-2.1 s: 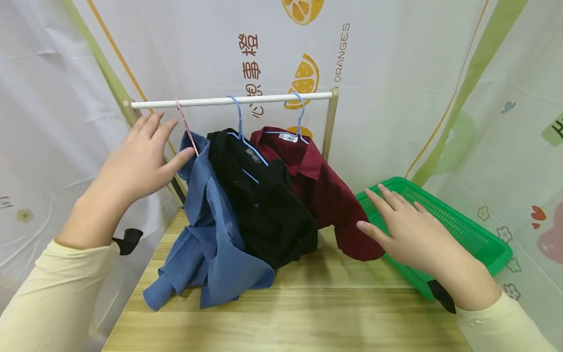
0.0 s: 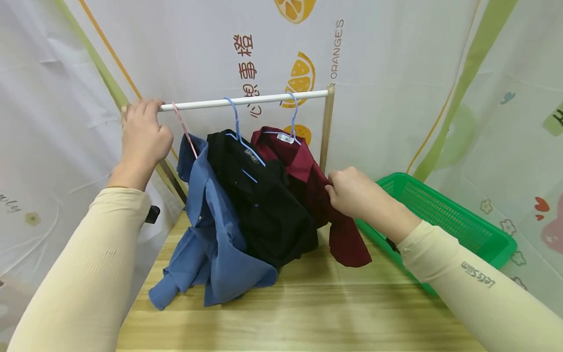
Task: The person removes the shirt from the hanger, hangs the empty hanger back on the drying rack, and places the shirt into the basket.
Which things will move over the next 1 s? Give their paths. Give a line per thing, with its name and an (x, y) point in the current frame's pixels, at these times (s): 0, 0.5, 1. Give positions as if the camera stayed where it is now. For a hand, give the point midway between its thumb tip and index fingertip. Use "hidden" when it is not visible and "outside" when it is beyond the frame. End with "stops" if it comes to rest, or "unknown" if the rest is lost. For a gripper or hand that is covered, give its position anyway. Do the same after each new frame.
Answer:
maroon button-up shirt: (315, 190) (316, 186) (309, 178)
light blue wire hanger: (295, 152) (295, 146) (288, 139)
right hand: (327, 193) (331, 189) (335, 184)

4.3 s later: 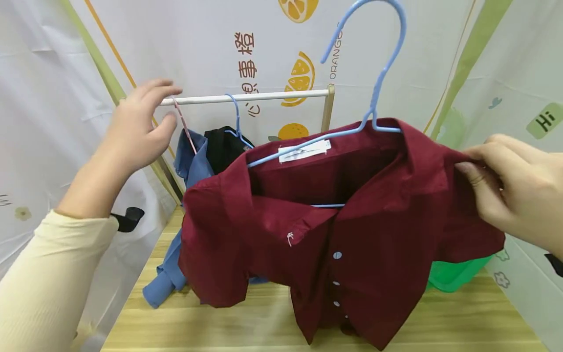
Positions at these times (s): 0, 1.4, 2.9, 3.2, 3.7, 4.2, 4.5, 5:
maroon button-up shirt: (341, 235) (316, 289) (315, 295) (314, 295) (314, 298) stops
light blue wire hanger: (368, 161) (320, 241) (330, 253) (335, 255) (343, 258) (341, 258) (331, 261) (328, 262)
left hand: (171, 102) (246, 246) (252, 251) (245, 257) (242, 254) (256, 254) (275, 258) (273, 259)
right hand: (461, 161) (349, 233) (344, 241) (341, 244) (349, 247) (346, 247) (334, 252) (333, 254)

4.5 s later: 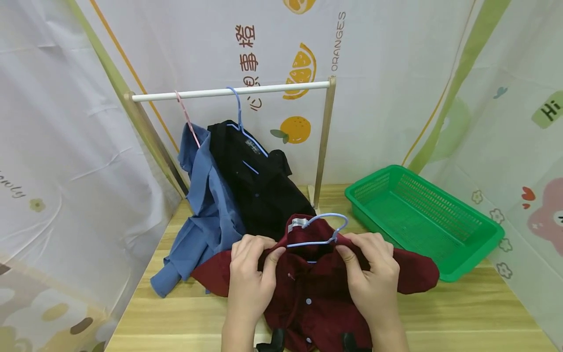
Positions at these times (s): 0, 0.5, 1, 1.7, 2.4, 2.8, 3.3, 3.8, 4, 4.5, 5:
maroon button-up shirt: (312, 288) (312, 288) (313, 288) (315, 292) (314, 290) (313, 290) (318, 289) (321, 286) (324, 281) (335, 269) (337, 274)
light blue wire hanger: (331, 251) (328, 252) (339, 251) (344, 253) (342, 245) (345, 246) (352, 247) (353, 248) (358, 237) (334, 210) (321, 212)
left hand: (276, 249) (275, 250) (255, 248) (235, 239) (227, 234) (226, 237) (227, 230) (236, 232) (223, 225) (305, 194) (311, 204)
right hand: (334, 243) (333, 244) (345, 241) (353, 252) (350, 240) (354, 241) (363, 239) (364, 234) (368, 222) (339, 191) (324, 194)

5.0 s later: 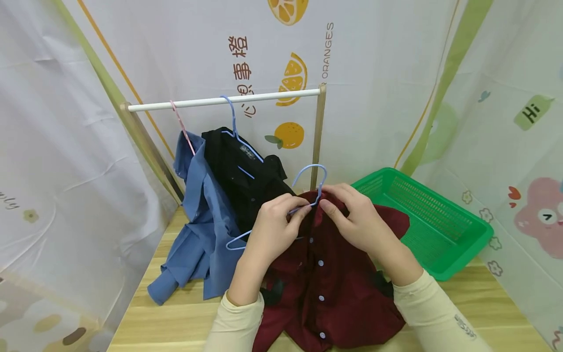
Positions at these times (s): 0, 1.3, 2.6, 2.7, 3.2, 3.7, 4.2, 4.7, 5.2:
maroon button-up shirt: (329, 274) (334, 287) (333, 290) stops
light blue wire hanger: (314, 215) (297, 233) (245, 229) (238, 228) (240, 227) (254, 210) (292, 152) (343, 125) (340, 142)
left hand: (304, 207) (283, 226) (228, 220) (221, 219) (222, 217) (234, 196) (203, 127) (165, 101) (163, 106)
right hand: (316, 197) (334, 227) (348, 235) (348, 237) (347, 219) (343, 214) (384, 179) (431, 161) (420, 173)

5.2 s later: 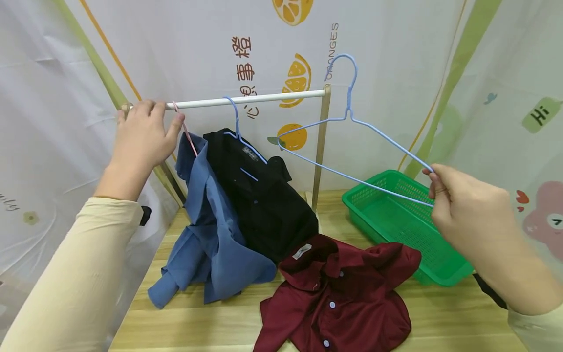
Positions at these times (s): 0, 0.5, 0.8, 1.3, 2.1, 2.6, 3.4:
light blue wire hanger: (347, 144) (313, 135) (298, 142) (288, 153) (280, 157) stops
left hand: (166, 107) (166, 107) (173, 111) (175, 110) (176, 112) (174, 111) (272, 184)
right hand: (428, 176) (370, 172) (352, 176) (338, 180) (329, 183) (329, 184) (346, 238)

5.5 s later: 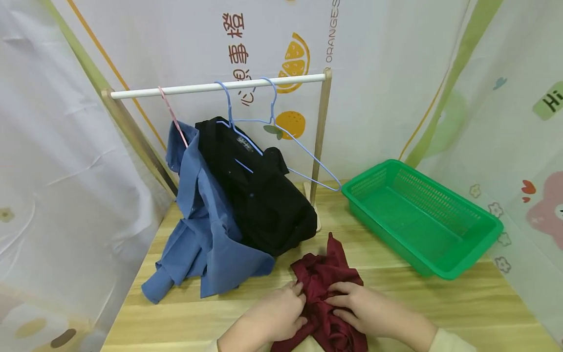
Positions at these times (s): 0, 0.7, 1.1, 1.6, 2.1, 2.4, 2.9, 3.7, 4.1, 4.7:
maroon button-up shirt: (325, 296) (330, 299) (327, 299) (326, 298) (334, 289) (365, 266) (432, 201) (422, 206) stops
left hand: (304, 309) (320, 300) (312, 328) (306, 316) (318, 303) (346, 278) (411, 215) (389, 210) (381, 216) (330, 232)
right hand: (324, 310) (332, 278) (333, 323) (330, 314) (342, 304) (374, 283) (434, 224) (420, 215) (406, 213) (371, 228)

